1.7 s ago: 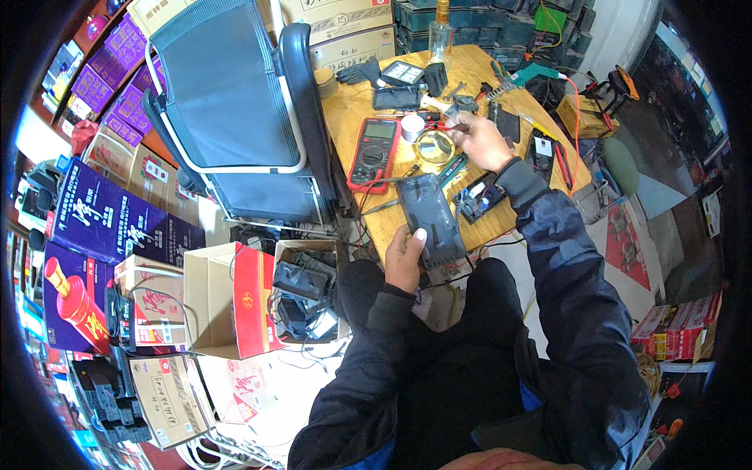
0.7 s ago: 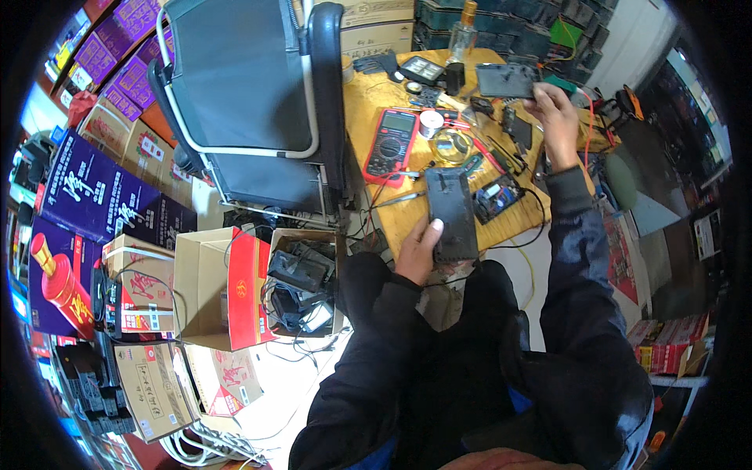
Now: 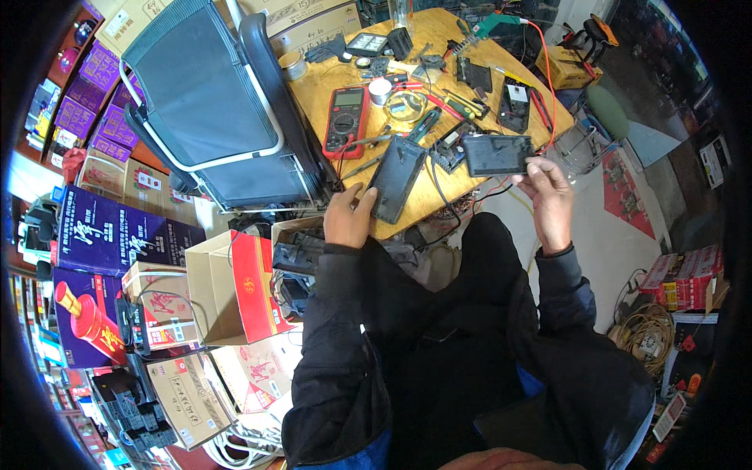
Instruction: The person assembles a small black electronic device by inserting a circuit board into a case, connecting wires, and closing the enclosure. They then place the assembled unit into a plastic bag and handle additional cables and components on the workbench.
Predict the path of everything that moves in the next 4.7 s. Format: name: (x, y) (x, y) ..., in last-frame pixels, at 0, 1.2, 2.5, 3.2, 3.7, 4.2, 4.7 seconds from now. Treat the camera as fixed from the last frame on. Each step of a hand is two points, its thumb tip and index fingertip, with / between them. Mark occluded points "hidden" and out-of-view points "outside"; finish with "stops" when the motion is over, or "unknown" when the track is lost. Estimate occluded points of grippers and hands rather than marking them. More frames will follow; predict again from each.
plain black case half: (396, 179) (393, 180) (393, 180) (393, 180) (389, 184) (369, 218) (377, 232)
black case half with white label: (513, 105) (513, 105) (513, 105) (513, 104) (515, 111) (484, 115) (467, 110)
small black case lid: (498, 155) (304, 261) (303, 251) stops
left hand: (371, 190)/(360, 187) (297, 288)/(300, 281) (303, 273)/(309, 262) (354, 220)/(343, 214) (365, 210)/(354, 212) (356, 252)/(353, 235) (365, 268)/(362, 247)
right hand: (534, 167)/(526, 163) (420, 220)/(416, 213) (444, 209)/(443, 205) (521, 134)/(522, 126) (538, 150)/(538, 141) (510, 147)/(508, 137) (492, 123)/(492, 115)

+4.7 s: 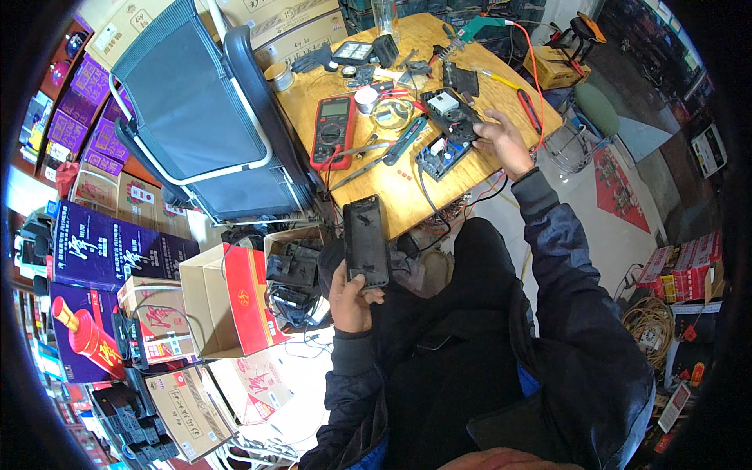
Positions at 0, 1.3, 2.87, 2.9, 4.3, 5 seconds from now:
plain black case half: (367, 242) (368, 246) (387, 197) (389, 196) (410, 193) (411, 190)
black case half with white label: (454, 115) (443, 78) (419, 198) (421, 198) (432, 191) (436, 191)
left hand: (357, 278)/(353, 258) (363, 283)/(365, 260) (407, 232)/(385, 195) (408, 233)/(384, 195) (435, 239)/(401, 195) (428, 224)/(402, 191)
right hand: (480, 127)/(480, 119) (470, 93)/(477, 79) (430, 226)/(441, 208) (431, 226)/(442, 207) (442, 217)/(444, 189) (434, 219)/(440, 188)

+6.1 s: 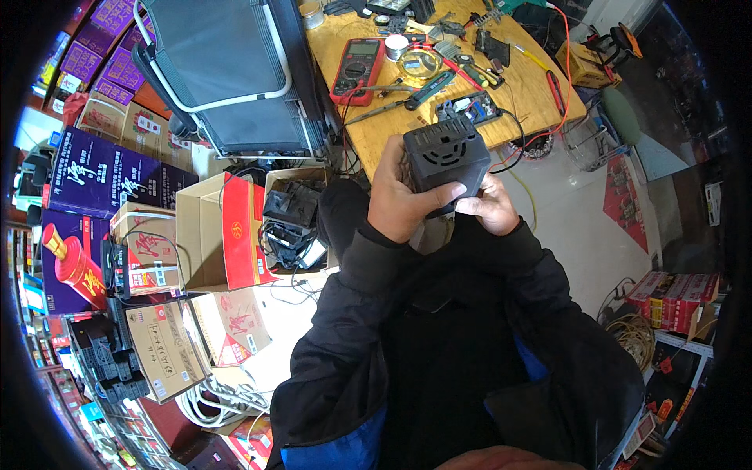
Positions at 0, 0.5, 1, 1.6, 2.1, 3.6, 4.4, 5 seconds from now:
plain black case half: (425, 164) (431, 161) (379, 163) (432, 199) (460, 154) (440, 182) (435, 180) (417, 150)
black case half with white label: (464, 162) (467, 167) (492, 144) (450, 210) (484, 150) (463, 179) (461, 177) (439, 166)
left hand: (463, 192)/(434, 138) (441, 173)/(425, 131) (349, 140)/(392, 138) (421, 166)/(443, 158) (425, 158)/(442, 160) (425, 145)/(439, 139) (429, 136)/(441, 140) (408, 148)/(417, 135)
right hand: (460, 206)/(447, 164) (478, 185)/(448, 168) (495, 163)/(479, 139) (477, 211)/(443, 152) (479, 202)/(481, 130) (448, 215)/(449, 172) (446, 212)/(439, 172) (445, 194)/(436, 165)

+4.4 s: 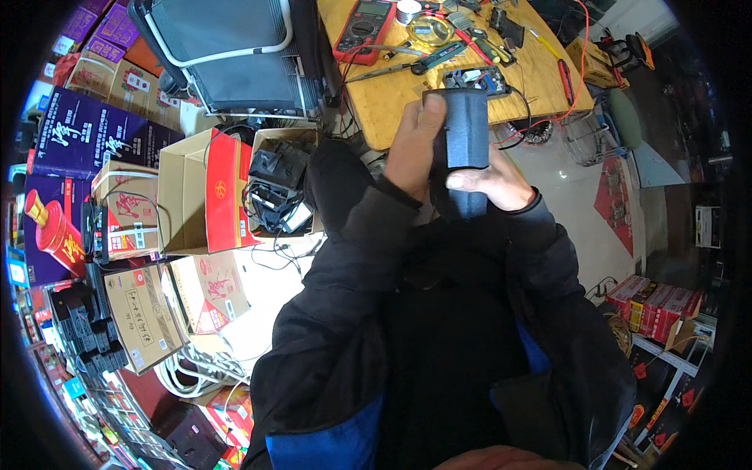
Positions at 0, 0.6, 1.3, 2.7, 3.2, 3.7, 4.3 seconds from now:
plain black case half: (439, 147) (424, 114) (401, 132) (432, 123) (427, 117) (423, 109) (279, 183)
black case half with white label: (468, 147) (446, 132) (420, 116) hidden hidden hidden hidden
left hand: (440, 99)/(450, 107) (416, 109)/(424, 98) (366, 118)/(407, 101) (420, 132)/(422, 101) (418, 120)/(422, 101) (395, 112)/(407, 96) (274, 193)/(292, 182)
right hand: (449, 181)/(442, 140) (449, 162)/(441, 132) (465, 143)/(421, 145) (491, 143)/(450, 130) (478, 145)/(451, 130) (474, 164)/(467, 117) (463, 164)/(450, 133)

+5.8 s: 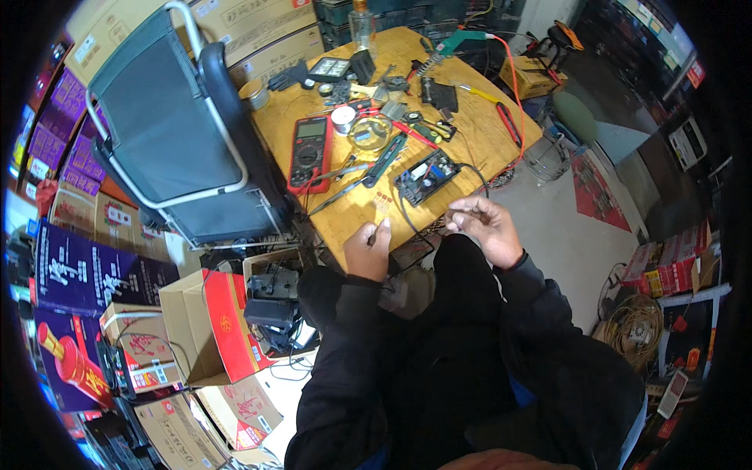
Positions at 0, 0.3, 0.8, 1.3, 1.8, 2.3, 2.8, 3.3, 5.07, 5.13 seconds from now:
multimeter probes with red and black leads: (347, 172) (347, 172) (347, 172) (347, 172) (347, 172) (347, 172) (334, 184) (333, 145) (333, 98) (331, 98)
right hand: (457, 218)/(451, 207) (476, 158)/(475, 151) (464, 127)/(464, 117) (447, 120)/(449, 110) (399, 113)/(391, 94) (403, 111)/(404, 96) (301, 193)/(309, 148) (320, 147)/(333, 129) (350, 97)/(339, 86) (351, 98)/(337, 84)

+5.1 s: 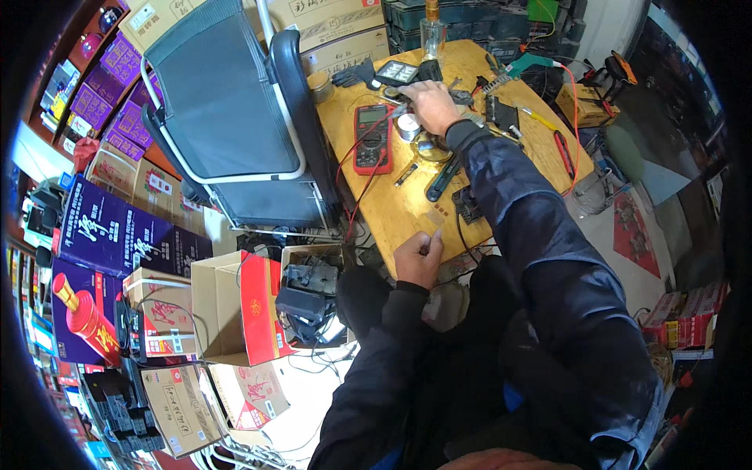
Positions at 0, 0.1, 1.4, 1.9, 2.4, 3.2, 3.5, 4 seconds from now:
open charger with circuit board and cables: (468, 204) (468, 204) (478, 218) (483, 199) (466, 243) (473, 243) (466, 241) (467, 232)
teal utility knife: (443, 179) (443, 179) (443, 179) (443, 179) (443, 179) (443, 179) (443, 179) (461, 162)
left hand: (438, 233)/(427, 253) (438, 234)/(427, 254) (435, 232)/(421, 219) (428, 198)/(423, 190) (411, 256)/(406, 246) (436, 260)/(417, 225) (429, 268)/(416, 232) (436, 260)/(421, 225)
right hand: (416, 105)/(406, 92) (417, 105)/(405, 90) (507, 224)/(506, 217) (513, 196)/(512, 190) (496, 255)/(495, 243) (505, 228)/(499, 218) (479, 176)/(468, 175) (469, 167)/(460, 165)

